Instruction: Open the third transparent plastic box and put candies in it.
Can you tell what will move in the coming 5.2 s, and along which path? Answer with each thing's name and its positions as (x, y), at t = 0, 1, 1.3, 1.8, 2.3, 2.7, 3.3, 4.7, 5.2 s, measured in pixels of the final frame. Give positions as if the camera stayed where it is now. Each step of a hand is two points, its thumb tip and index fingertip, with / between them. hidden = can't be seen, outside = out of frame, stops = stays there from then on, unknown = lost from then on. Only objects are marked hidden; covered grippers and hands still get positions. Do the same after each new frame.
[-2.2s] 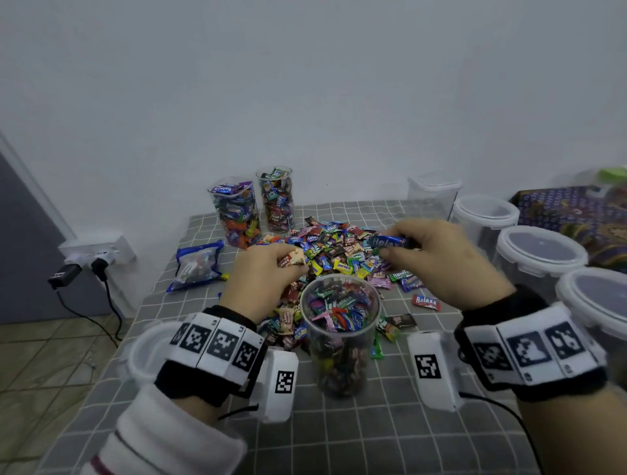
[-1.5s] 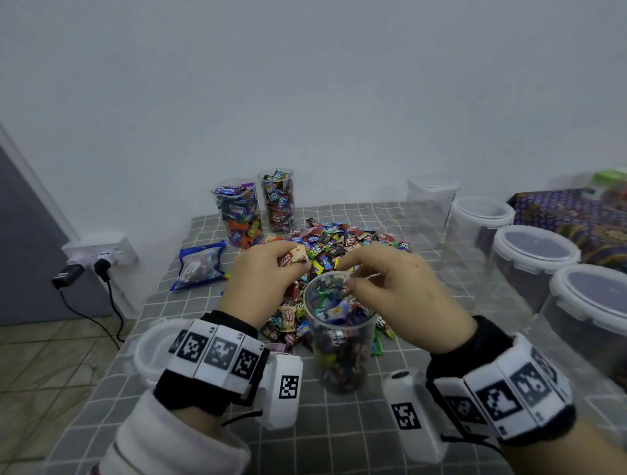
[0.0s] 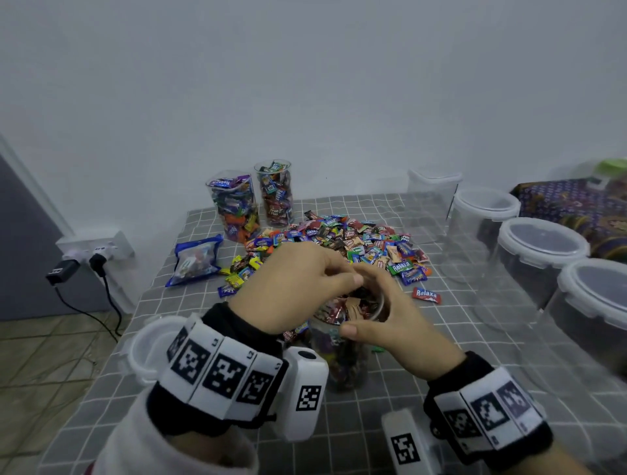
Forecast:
handful of wrapped candies: hidden hidden hidden hidden hidden (385, 271) (354, 253) (348, 311) (348, 311)
handful of wrapped candies: hidden hidden hidden hidden hidden hidden (281, 252) (365, 277) (371, 290)
left hand: (362, 271)/(365, 275) (299, 347)/(291, 273) (301, 331)/(300, 293) (284, 299)/(286, 309) (282, 290)/(282, 298) (280, 279)/(282, 285) (285, 249)/(287, 252) (354, 265)/(361, 258) (363, 285)/(373, 282)
right hand: (335, 331)/(344, 264) (357, 345)/(349, 280) (360, 325)/(350, 288) (352, 298)/(347, 288) (367, 288)/(361, 285) (385, 277)/(384, 276) (355, 250)/(352, 245) (336, 336)/(335, 275) (336, 341)/(339, 278)

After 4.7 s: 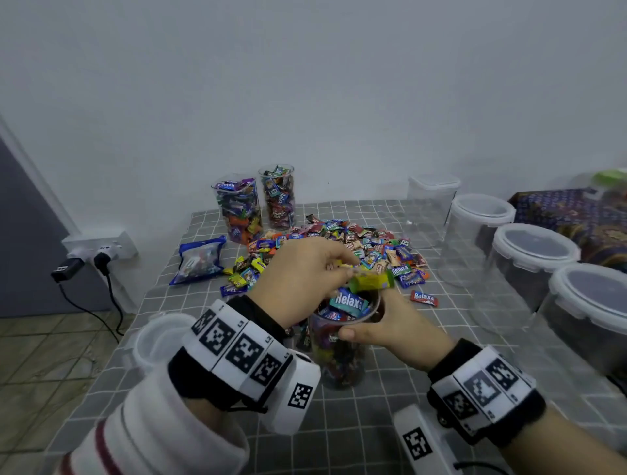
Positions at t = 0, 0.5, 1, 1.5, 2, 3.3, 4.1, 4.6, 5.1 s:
handful of wrapped candies: (364, 279) (370, 292) (369, 297) (365, 295) (365, 295) (365, 295) hidden hidden hidden
handful of wrapped candies: hidden hidden hidden hidden hidden (389, 292) (332, 277) hidden hidden
handful of wrapped candies: hidden hidden hidden hidden hidden (279, 306) (300, 248) (343, 255) (351, 290)
left hand: (354, 265)/(361, 259) (363, 284)/(372, 282) (365, 287)/(372, 289) (293, 277)/(297, 267) (269, 320)/(251, 288) (265, 305)/(281, 294) (304, 253)/(316, 230) (354, 256)/(363, 235) (352, 276)/(362, 276)
right hand: (336, 333)/(336, 276) (335, 337)/(339, 278) (336, 336)/(345, 277) (381, 332)/(379, 289) (402, 311)/(416, 299) (391, 296)/(380, 289) (333, 274)/(319, 240) (340, 335)/(344, 266) (341, 337)/(345, 276)

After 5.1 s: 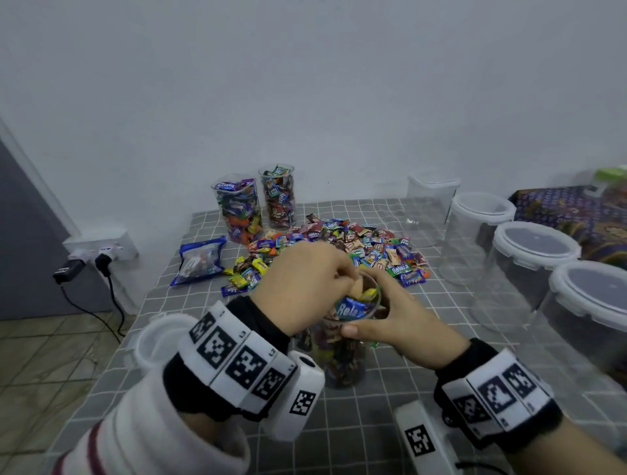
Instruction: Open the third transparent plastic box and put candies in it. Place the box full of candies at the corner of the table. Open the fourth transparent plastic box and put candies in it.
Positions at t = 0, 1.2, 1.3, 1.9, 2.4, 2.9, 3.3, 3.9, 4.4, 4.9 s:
round clear plastic container: (342, 331) (343, 324) (342, 324) (326, 182) (333, 176) (326, 185) stops
square clear plastic container: (430, 205) (430, 205) (430, 205) (430, 205) (430, 205) (430, 205) (430, 205) (428, 201) (415, 162) (359, 253)
square white clip lid: (434, 179) (434, 179) (434, 179) (434, 179) (434, 179) (434, 179) (434, 179) (430, 178) (407, 124) (349, 206)
left hand: (352, 275)/(362, 275) (363, 348)/(335, 277) (364, 344)/(336, 275) (344, 172)/(311, 154) (350, 167)/(315, 156) (338, 177)/(298, 166) (420, 189)/(382, 164) (431, 204)/(402, 187) (414, 156)/(382, 145) (354, 277)/(333, 223)
right hand: (341, 336)/(345, 275) (375, 314)/(385, 285) (376, 314)/(387, 286) (374, 313)/(386, 285) (383, 304)/(384, 279) (381, 304)/(384, 279) (384, 305)/(385, 281) (371, 311)/(386, 286) (374, 316)/(388, 286) (374, 315)/(388, 286)

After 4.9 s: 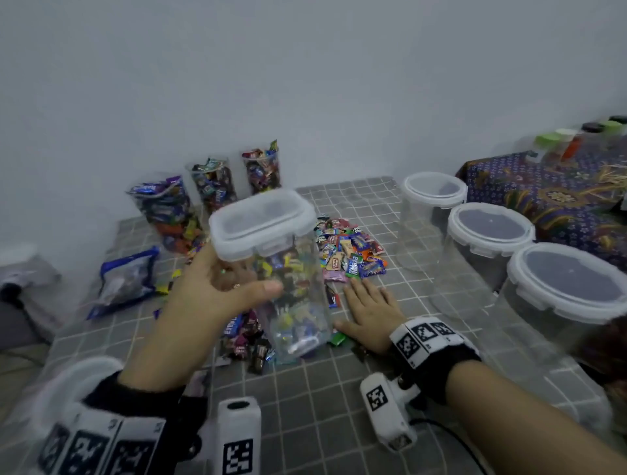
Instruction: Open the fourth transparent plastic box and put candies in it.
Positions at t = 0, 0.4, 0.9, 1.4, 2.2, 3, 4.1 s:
square clear plastic container: (282, 284) (288, 357) (289, 340) (289, 346) (286, 353) (279, 376) (283, 368)
square white clip lid: (263, 221) (278, 307) (289, 298) (289, 300) (286, 301) (283, 315) (284, 307)
left hand: (289, 301)/(262, 233) (291, 389)/(275, 298) (294, 367)/(278, 294) (263, 359)/(260, 311) (262, 295)/(245, 318) (248, 320)/(261, 353) (238, 293)/(243, 317)
right hand: (332, 319)/(345, 283) (330, 319)/(344, 282) (334, 319)/(345, 281) (339, 302)/(341, 291) (300, 278)/(324, 295) (312, 282)/(329, 293) (304, 287)/(321, 289)

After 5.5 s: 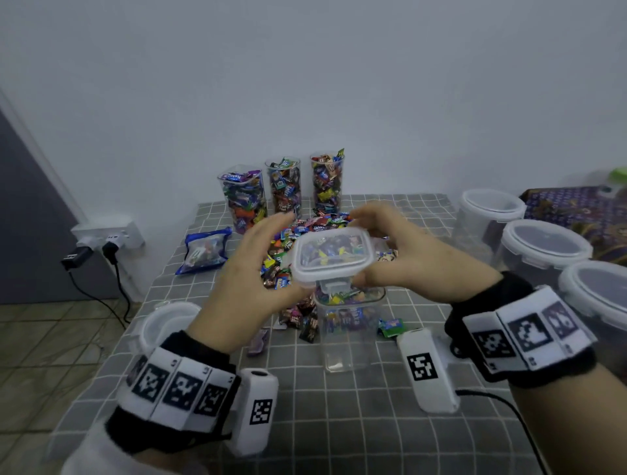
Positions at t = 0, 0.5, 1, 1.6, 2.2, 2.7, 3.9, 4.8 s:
square white clip lid: (332, 255) (207, 268) (215, 305) (218, 294) stops
handful of wrapped candies: hidden hidden hidden hidden hidden hidden (355, 227) (344, 353)
left hand: (315, 284)/(297, 211) (185, 263)/(185, 272) (196, 296)/(178, 306) (279, 276)/(264, 252) (315, 267)/(286, 235) (308, 272)/(301, 262) (293, 245)/(293, 247) (292, 245)/(288, 249)
right hand: (349, 282)/(344, 213) (344, 316)/(351, 233) (342, 314)/(355, 248) (373, 307)/(380, 260) (374, 270)/(387, 242) (368, 283)/(365, 279) (358, 238)/(347, 240) (342, 272)/(339, 251)

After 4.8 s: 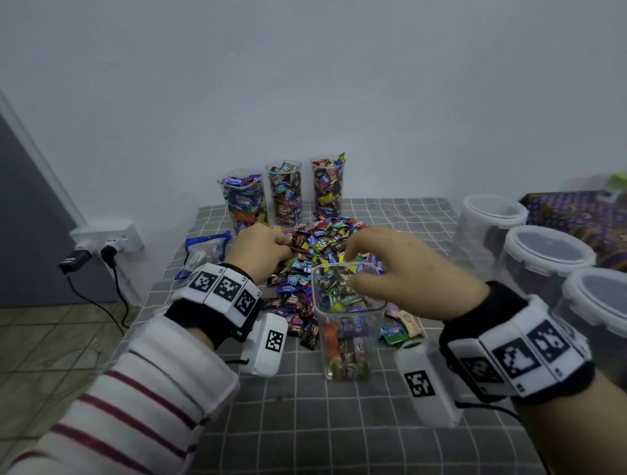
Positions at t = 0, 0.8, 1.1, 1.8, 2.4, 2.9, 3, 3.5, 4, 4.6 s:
handful of wrapped candies: (288, 241) (350, 263) (348, 343) hidden hidden hidden hidden hidden hidden hidden
handful of wrapped candies: hidden hidden hidden hidden hidden hidden hidden (389, 293) (405, 262) (362, 271)
handful of wrapped candies: hidden hidden hidden hidden hidden hidden hidden (299, 294) (292, 257) (292, 254)
left hand: (293, 251)/(289, 254) (341, 268)/(345, 271) (339, 257)/(357, 253) (279, 335)/(279, 298) (318, 341)/(314, 304) (304, 305)/(298, 312) (302, 305)/(297, 314) (300, 294)/(293, 304) (298, 260)/(295, 262) (301, 256)/(300, 258)
right hand: (345, 280)/(342, 258) (345, 329)/(355, 271) (348, 330)/(355, 273) (378, 333)/(370, 277) (359, 340)/(364, 285) (369, 313)/(370, 311) (373, 307)/(375, 310) (384, 295)/(381, 299) (396, 270)/(388, 273) (350, 275)/(342, 280)

